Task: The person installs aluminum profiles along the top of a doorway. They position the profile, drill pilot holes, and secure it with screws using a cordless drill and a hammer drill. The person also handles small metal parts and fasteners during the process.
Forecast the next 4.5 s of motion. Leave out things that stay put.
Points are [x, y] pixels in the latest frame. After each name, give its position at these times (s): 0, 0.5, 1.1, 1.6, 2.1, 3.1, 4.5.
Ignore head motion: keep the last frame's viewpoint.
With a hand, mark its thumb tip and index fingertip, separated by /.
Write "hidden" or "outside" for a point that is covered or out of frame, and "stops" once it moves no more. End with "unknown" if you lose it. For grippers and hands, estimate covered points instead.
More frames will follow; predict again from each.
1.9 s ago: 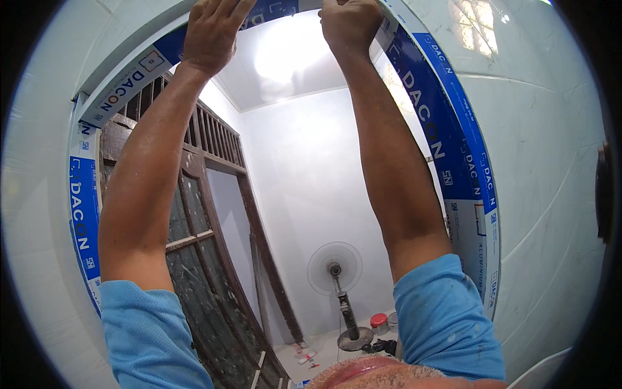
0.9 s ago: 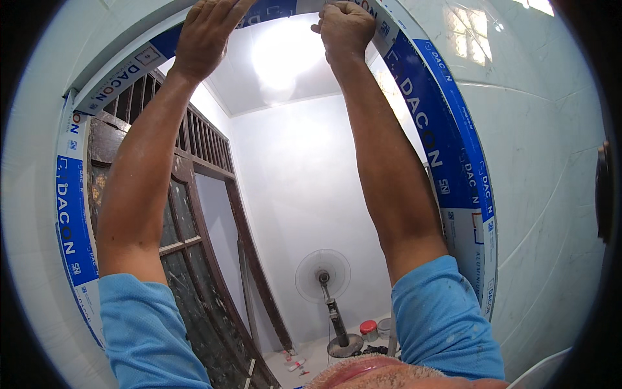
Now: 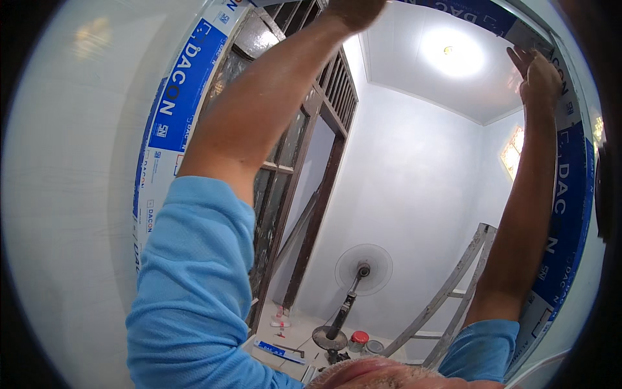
aluminum profile with blue DACON film: [428, 4] [418, 0] [444, 3] [436, 3] outside outside outside
right hand: [527, 52]/[526, 46] [530, 52]/[526, 53] [530, 53]/[527, 52] [533, 56]/[532, 58] [517, 37]/[512, 34] [528, 35]/[529, 41] [526, 21]/[522, 28]

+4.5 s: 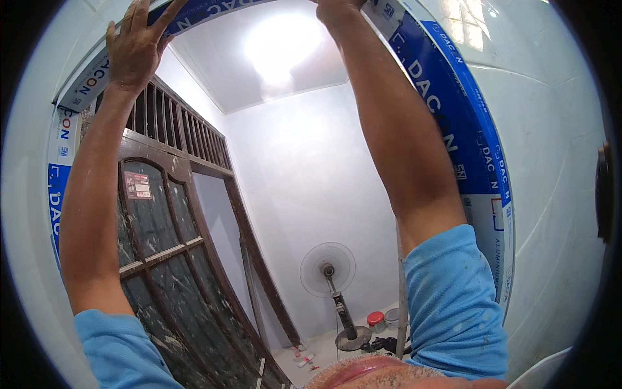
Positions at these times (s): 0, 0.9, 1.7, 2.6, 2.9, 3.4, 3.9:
aluminum profile with blue DACON film: [204, 10] [217, 6] [178, 34] [177, 27] [176, 32] [175, 30] [171, 32]
left hand: [168, 37]/outside [168, 13]/outside [174, 26]/outside [166, 30]/outside [168, 30]/outside [167, 28]/outside [165, 34]/outside

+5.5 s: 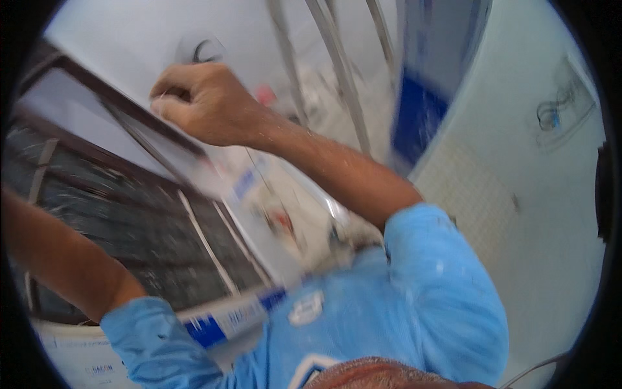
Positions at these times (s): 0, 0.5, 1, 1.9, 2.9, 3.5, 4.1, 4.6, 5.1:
teal cordless drill: hidden [334, 232] [334, 232] [334, 232] [289, 159] hidden hidden hidden hidden
thin dark hand tool: hidden [410, 285] [416, 281] [373, 288] hidden hidden hidden hidden hidden
right hand: [167, 105]/[169, 96] [413, 284]/[418, 283] [422, 271]/[422, 270] [346, 250]/[349, 243] [273, 193]/[267, 157] unknown

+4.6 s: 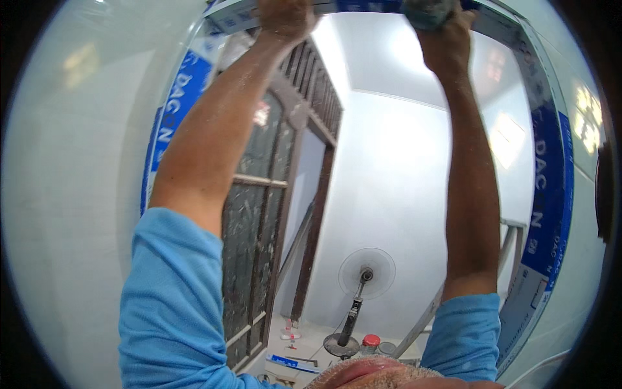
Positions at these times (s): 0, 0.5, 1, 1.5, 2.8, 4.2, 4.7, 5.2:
aluminum profile with blue DACON film: [360, 6] [363, 3] [361, 0] outside outside stops
teal cordless drill: [430, 12] [455, 7] [465, 7] [469, 8] [480, 117] [527, 117] [510, 107] [517, 110]
left hand: [328, 7]/outside outside outside outside outside outside stops
right hand: [432, 15]/outside [421, 14]/[440, 3] [421, 8]/[446, 8] [423, 4]/[450, 4] [448, 133]/[463, 110] [494, 105]/[510, 80] [474, 106]/[493, 83] [477, 99]/[491, 84]

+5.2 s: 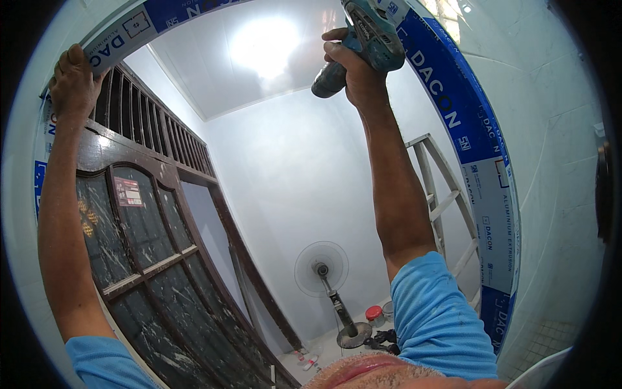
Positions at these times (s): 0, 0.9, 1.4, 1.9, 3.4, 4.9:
aluminum profile with blue DACON film: [185, 12] [188, 11] [186, 11] [186, 10] [188, 9] outside
teal cordless drill: [373, 37] [371, 33] [374, 32] [372, 28] [367, 29] [358, 54]
left hand: [101, 60]/[78, 50] [100, 61]/[77, 51] [100, 61]/[77, 48] [100, 61]/[77, 50] [101, 62]/[79, 49] [184, 21]/outside
right hand: [328, 49]/[337, 27] [326, 42]/[331, 32] [327, 40]/[333, 29] [323, 39]/[331, 22] [321, 37]/[327, 25] [328, 82]/[352, 26]

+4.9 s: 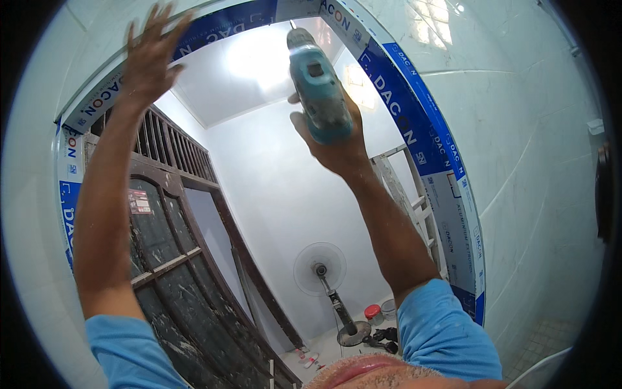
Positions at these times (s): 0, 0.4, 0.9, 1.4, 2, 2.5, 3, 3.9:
aluminum profile with blue DACON film: [199, 32] [195, 34] [193, 33] [200, 32] [208, 27] [209, 31] [199, 30] [226, 35]
teal cordless drill: [318, 89] [344, 196] [364, 227] [363, 234] [364, 226] [373, 208] [374, 219] [372, 222]
left hand: [176, 57]/[188, 11] [288, 13]/outside outside outside outside [308, 3]/outside outside [90, 91]/[85, 99]
right hand: [294, 116]/[311, 66] [333, 204]/[339, 172] [366, 230]/[354, 196] [379, 222]/[348, 213] [379, 221]/[349, 208] [378, 213]/[360, 189] [363, 232]/[359, 197] [341, 245]/[339, 226]

